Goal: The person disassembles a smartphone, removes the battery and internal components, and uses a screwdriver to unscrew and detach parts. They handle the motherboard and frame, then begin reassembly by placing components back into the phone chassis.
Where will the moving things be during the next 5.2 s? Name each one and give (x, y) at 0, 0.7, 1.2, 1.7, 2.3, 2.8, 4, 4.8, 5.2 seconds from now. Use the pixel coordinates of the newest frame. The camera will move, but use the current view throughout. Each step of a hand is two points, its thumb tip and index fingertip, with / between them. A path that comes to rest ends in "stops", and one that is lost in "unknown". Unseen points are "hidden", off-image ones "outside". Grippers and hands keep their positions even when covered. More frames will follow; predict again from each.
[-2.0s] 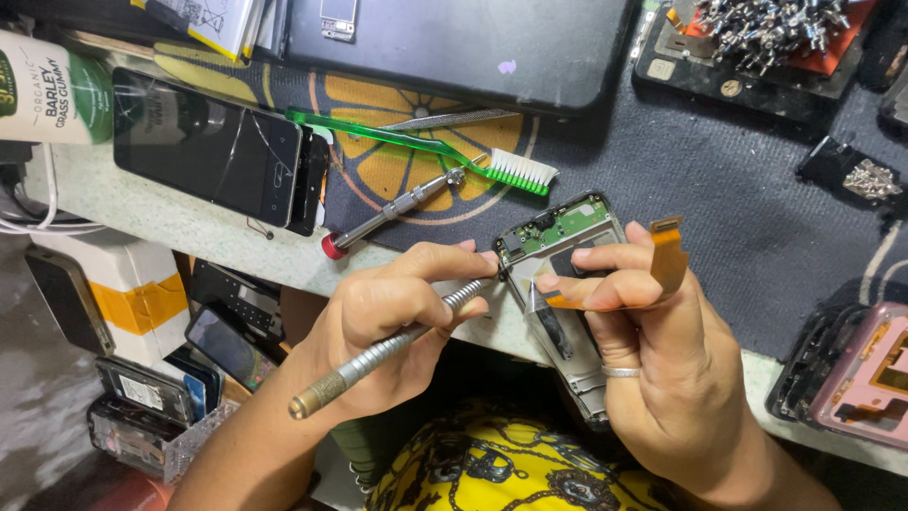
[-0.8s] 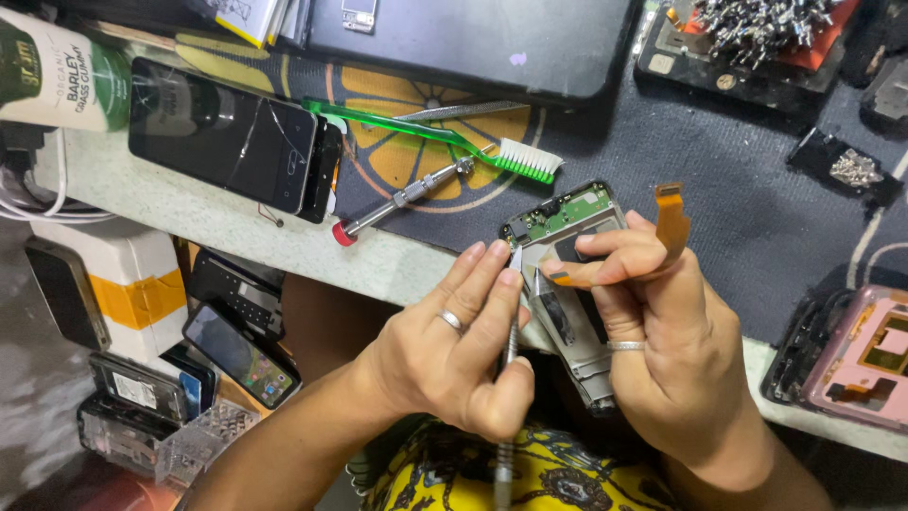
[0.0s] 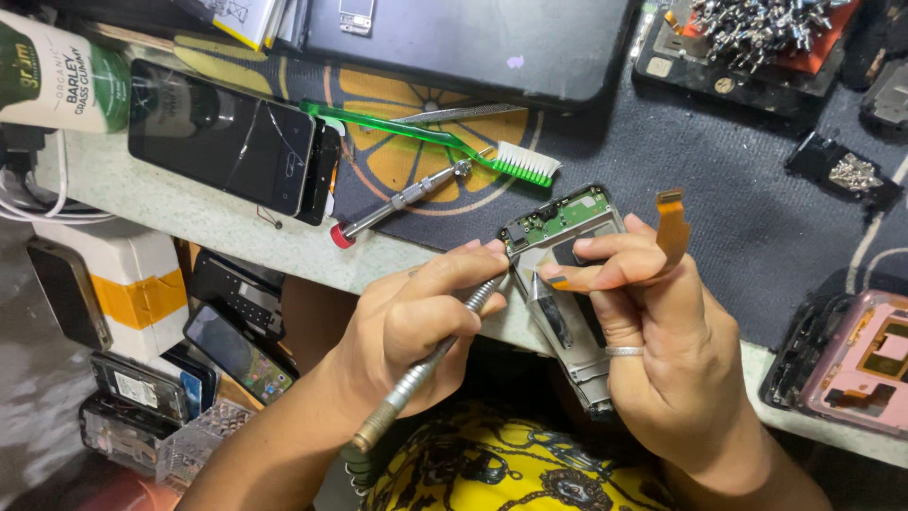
silver metal precision knife: (430, 362) (422, 322) (503, 389) (501, 387) (402, 390) (544, 306) (416, 391) (478, 346) (293, 335)
left hand: (487, 300)/(459, 302) (497, 278)/(468, 276) (531, 307)/(506, 318) (520, 307)/(495, 331) (474, 321)/(454, 322) (501, 277)/(479, 268) (456, 286)/(440, 286) (463, 275)/(466, 264) (297, 372)/(424, 268)

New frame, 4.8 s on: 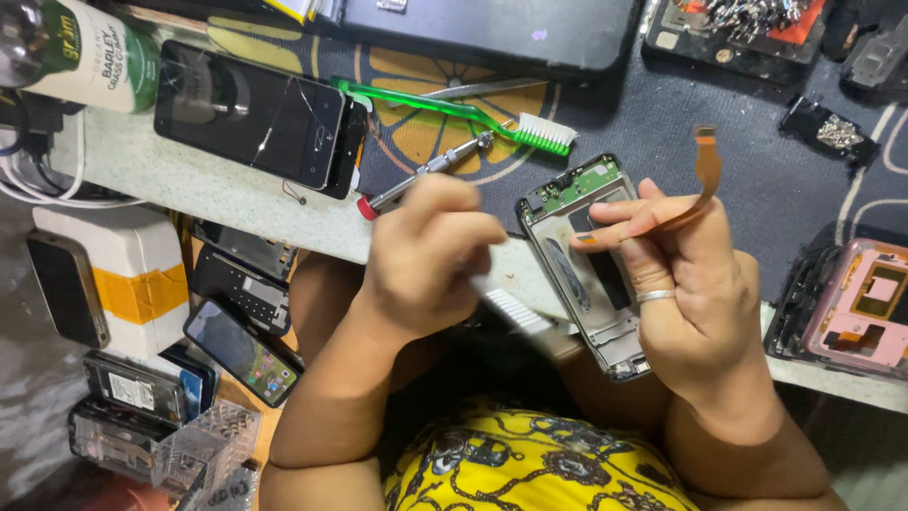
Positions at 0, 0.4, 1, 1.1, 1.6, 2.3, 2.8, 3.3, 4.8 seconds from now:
silver metal precision knife: (508, 305) (345, 281) (404, 278) (409, 280) (418, 283) stops
orange flex ribbon cable: (678, 220) (674, 224) (679, 225) (679, 225) (677, 226) (675, 226) (676, 223) (677, 222) (743, 244)
grey smartphone chassis: (599, 267) (599, 269) (600, 267) (599, 267) (599, 265) (597, 264) (596, 263) (595, 262) (617, 273)
left hand: (491, 239)/(496, 226) (360, 305)/(459, 227) (486, 245)/(486, 228) (485, 252)/(485, 236) (485, 259)/(488, 242) (495, 251)/(489, 239) (493, 252)/(487, 237) (492, 249)/(486, 240) (502, 236)/(489, 226)
right hand: (623, 224)/(629, 218) (622, 232)/(624, 219) (624, 230)/(625, 219) (624, 231)/(624, 221) (623, 230)/(632, 225) (623, 232)/(629, 226) (623, 230)/(629, 225) (623, 230)/(629, 225) (676, 237)/(692, 232)

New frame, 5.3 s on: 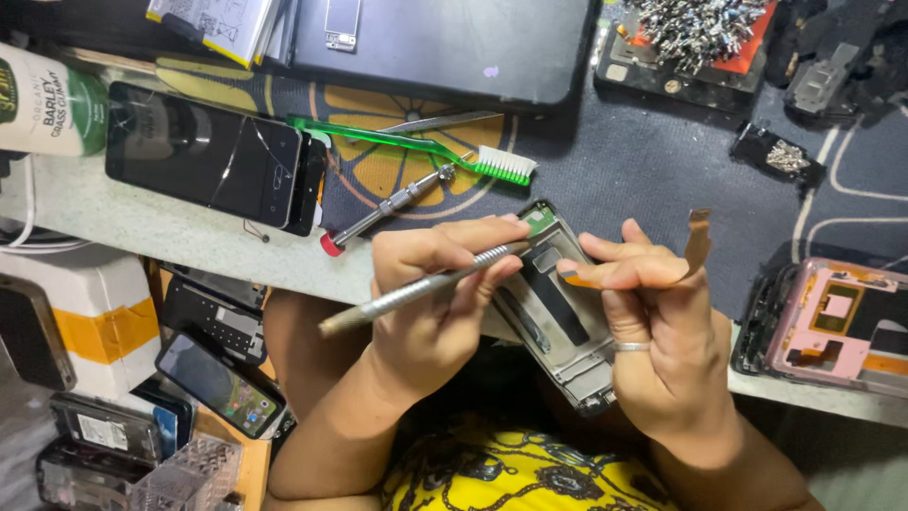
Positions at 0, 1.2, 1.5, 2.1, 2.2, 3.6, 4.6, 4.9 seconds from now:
silver metal precision knife: (423, 287) (469, 299) (447, 256) (367, 277) (374, 291) (538, 342) (353, 358) (342, 219)
orange flex ribbon cable: (664, 281) (661, 274) (658, 277) (664, 269) (663, 270) (658, 277) (749, 279) (892, 246)
small green circuit board: (525, 226) (530, 217) (532, 216) (521, 230) (520, 231) (531, 239) (532, 242) (614, 106)
grey smartphone chassis: (559, 308) (563, 306) (560, 307) (558, 304) (557, 306) (564, 314) (569, 427) (569, 427)
left hand: (509, 260)/(455, 247) (538, 249)/(505, 251) (523, 236)/(482, 218) (476, 247)/(426, 233) (466, 259)/(436, 242) (539, 256)/(518, 244) (480, 277)/(479, 232) (511, 181)/(512, 135)
right hand: (607, 281)/(623, 276) (613, 271)/(627, 261) (614, 278)/(628, 268) (612, 267)/(624, 262) (612, 267)/(624, 262) (609, 277)/(615, 271) (657, 276)/(687, 272) (716, 227)/(758, 218)

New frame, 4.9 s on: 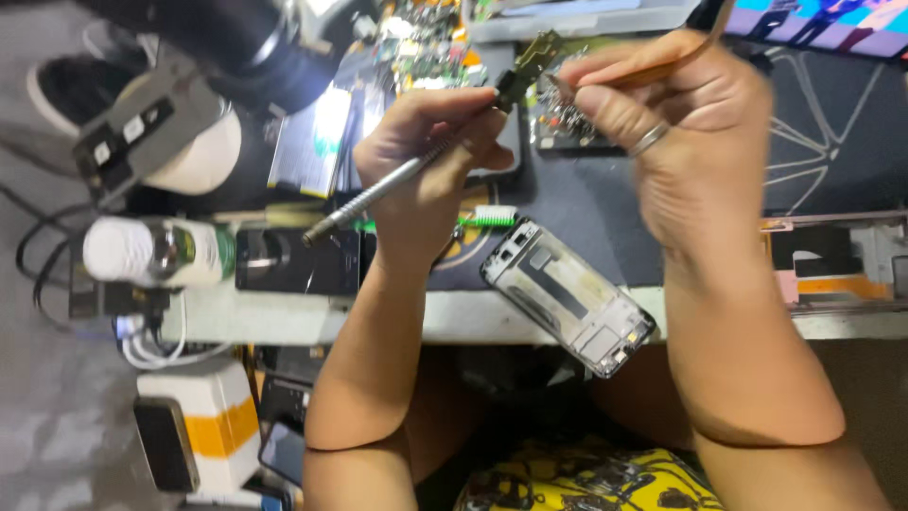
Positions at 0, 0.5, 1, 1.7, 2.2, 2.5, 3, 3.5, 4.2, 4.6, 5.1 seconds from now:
silver metal precision knife: (394, 179) (392, 178) (385, 181) (392, 180) (376, 184) (378, 180) (401, 182) (420, 190) (426, 196) (422, 195) (416, 190)
orange flex ribbon cable: (667, 68) (675, 63) (623, 63) (643, 119) (592, 130) (576, 169) (612, 193) (616, 192) (614, 191) (614, 200) (612, 202)
small green circuit board: (526, 70) (518, 67) (508, 53) (507, 72) (512, 65) (520, 66) (536, 60) (553, 60) (565, 68) stops
left hand: (487, 131)/(479, 103) (481, 132)/(481, 98) (474, 133)/(483, 100) (488, 131)/(478, 75) (485, 130)/(474, 79) (481, 133)/(478, 87) (494, 131)/(495, 84) (511, 126)/(507, 84) (519, 130)/(517, 87) (522, 130)/(518, 96) (515, 136)/(516, 98)
right hand: (587, 96)/(604, 83) (590, 86)/(620, 77) (576, 97)/(582, 62) (552, 136)/(550, 107) (539, 139)/(542, 114) (543, 127)/(546, 99) (550, 114)/(566, 66) (548, 112)/(581, 41) (550, 112)/(590, 45) stops

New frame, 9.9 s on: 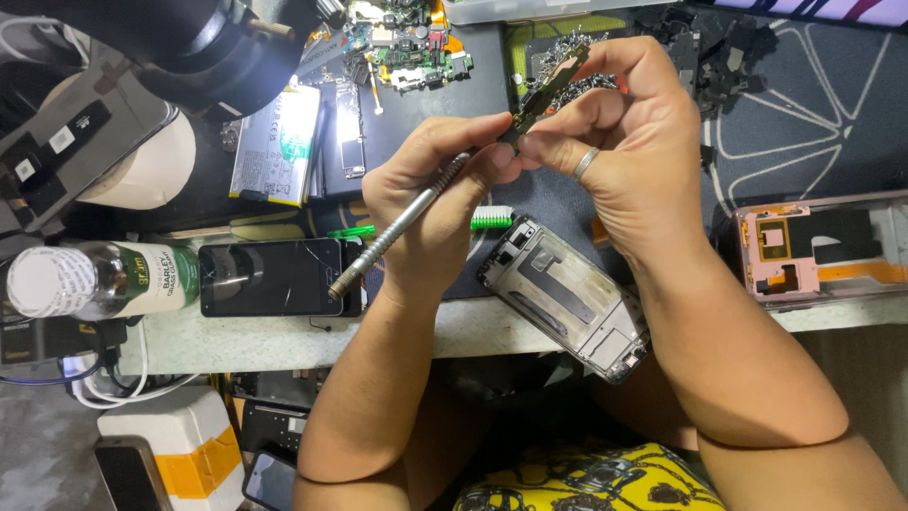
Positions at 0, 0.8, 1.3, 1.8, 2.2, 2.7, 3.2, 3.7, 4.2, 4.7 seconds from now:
silver metal precision knife: (404, 220) (411, 219) (406, 214) (396, 197) (404, 211) (411, 225) (415, 229) (413, 226) (403, 214) (400, 222)
orange flex ribbon cable: (599, 230) hidden hidden (597, 230) (597, 206) (595, 217) (593, 228) (591, 240) (569, 208) (539, 197)
small green circuit board: (549, 92) (536, 104) (534, 110) (538, 95) (545, 96) (533, 109) (533, 131) (538, 120) (535, 119) (540, 127)
left hand: (504, 157)/(500, 130) (499, 161)/(491, 125) (498, 166)/(491, 132) (494, 160)/(494, 120) (496, 155)/(498, 113) (504, 163)/(492, 121) (505, 173)/(498, 134) (505, 169)/(502, 134) (500, 164)/(498, 125) (494, 169)/(482, 126)
right hand: (532, 138)/(576, 69) (522, 152)/(571, 84) (516, 156)/(564, 86) (528, 146)/(573, 77) (533, 140)/(562, 72) (522, 155)/(549, 77) (523, 168)/(540, 126) (523, 161)/(535, 119) (521, 157)/(527, 121) (530, 149)/(548, 118)

